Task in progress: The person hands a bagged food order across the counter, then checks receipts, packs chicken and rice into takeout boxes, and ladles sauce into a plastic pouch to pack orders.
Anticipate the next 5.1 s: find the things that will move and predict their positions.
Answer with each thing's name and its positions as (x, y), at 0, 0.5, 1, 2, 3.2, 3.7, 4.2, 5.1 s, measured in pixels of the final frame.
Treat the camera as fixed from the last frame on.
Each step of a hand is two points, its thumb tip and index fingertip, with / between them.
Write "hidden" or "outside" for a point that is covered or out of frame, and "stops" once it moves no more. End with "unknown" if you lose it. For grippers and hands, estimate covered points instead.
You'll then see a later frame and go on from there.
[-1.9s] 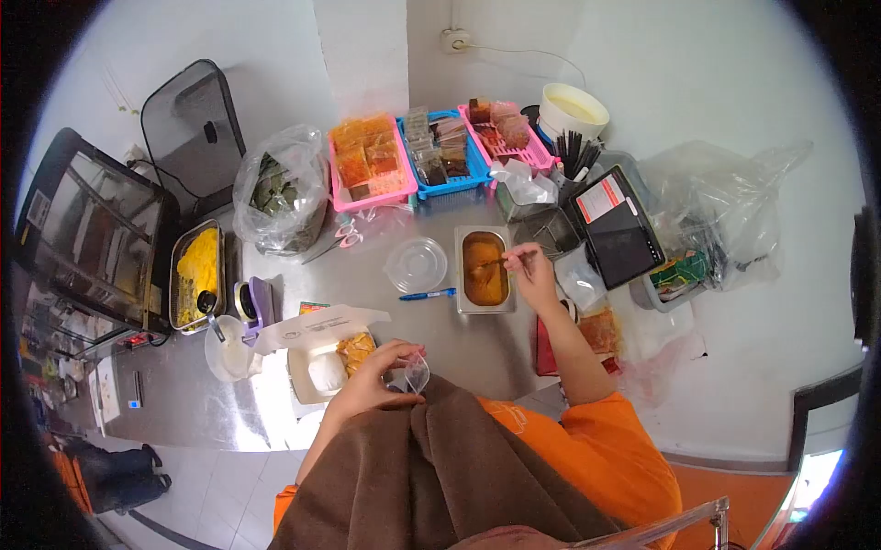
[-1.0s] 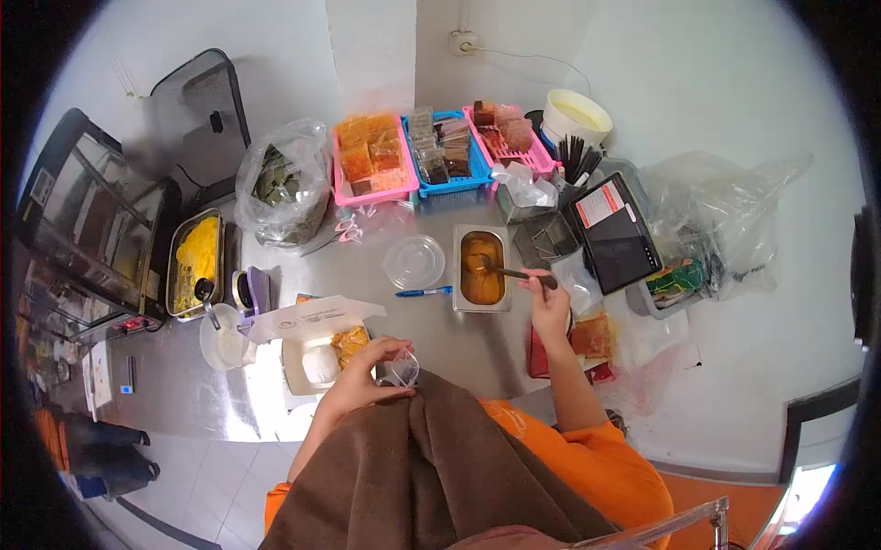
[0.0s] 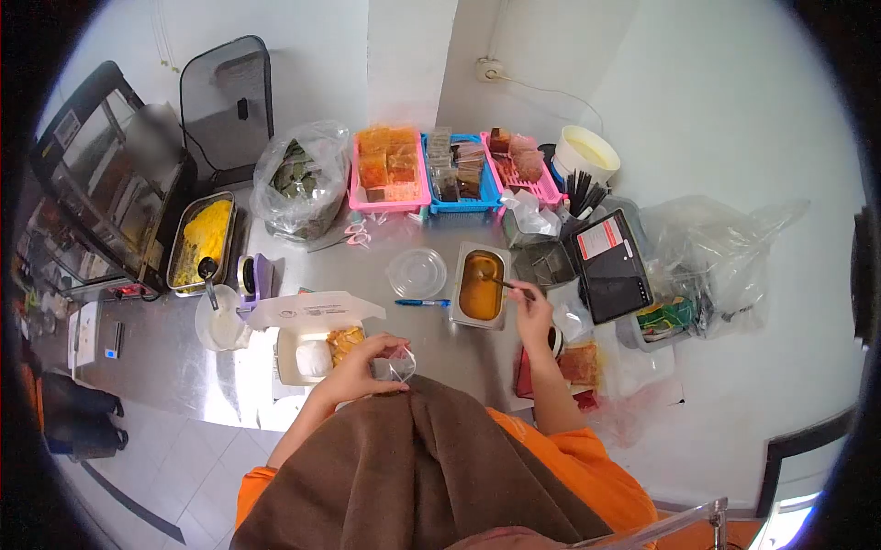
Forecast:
small metal ladle: (504, 283) (511, 300) (488, 291) (512, 293) (505, 293) (494, 301) (512, 294) (509, 303)
small clear plastic pouch: (394, 364) (391, 367) (391, 364) (416, 337) (390, 336) (385, 334) (375, 333) (412, 325)
left hand: (405, 386)/(408, 344) (401, 388)/(403, 347) (402, 385)/(402, 344) (425, 358)/(425, 316) (402, 354)/(395, 316) (393, 352)/(386, 313) (388, 352)/(379, 314) (423, 341)/(419, 304)
right hand: (519, 290)/(518, 288) (530, 290)/(530, 288) (496, 297)/(496, 293) (524, 297)/(522, 292) (537, 285)/(535, 285) (502, 299)/(502, 296) (528, 296)/(529, 294) (549, 304)/(544, 305)

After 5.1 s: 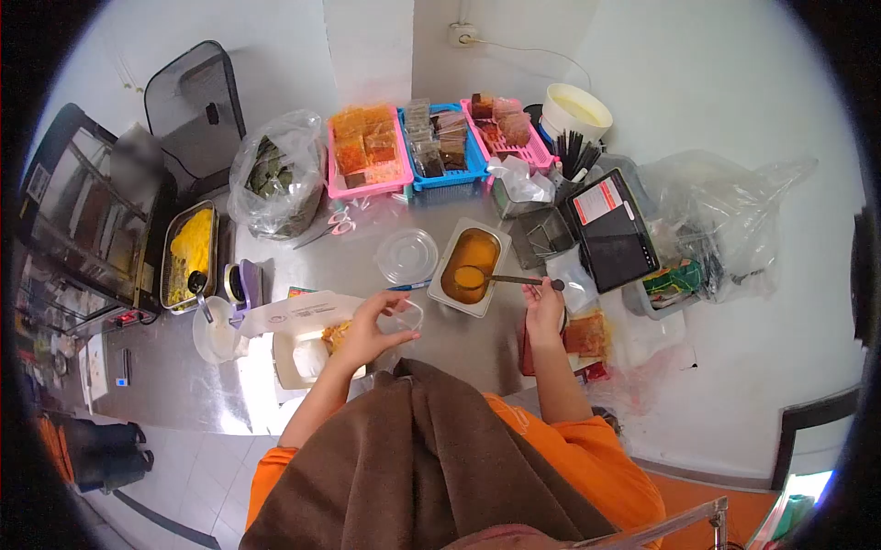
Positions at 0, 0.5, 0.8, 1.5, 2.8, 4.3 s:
small metal ladle: (505, 279) (535, 249) (541, 249) (516, 287) hidden (472, 307)
small clear plastic pouch: (401, 319) (457, 266) (467, 263) (471, 261) (460, 257) (372, 404)
left hand: (414, 334)/(406, 295) (468, 281)/(456, 249) (479, 274)/(469, 242) (484, 272)/(472, 241) (464, 273)/(448, 241) (350, 395)/(356, 394)
right hand: (548, 277)/(543, 279) (592, 252)/(587, 251) (607, 255)/(604, 250) (537, 316)/(548, 314) (470, 281)/(471, 268) (394, 387)/(392, 384)

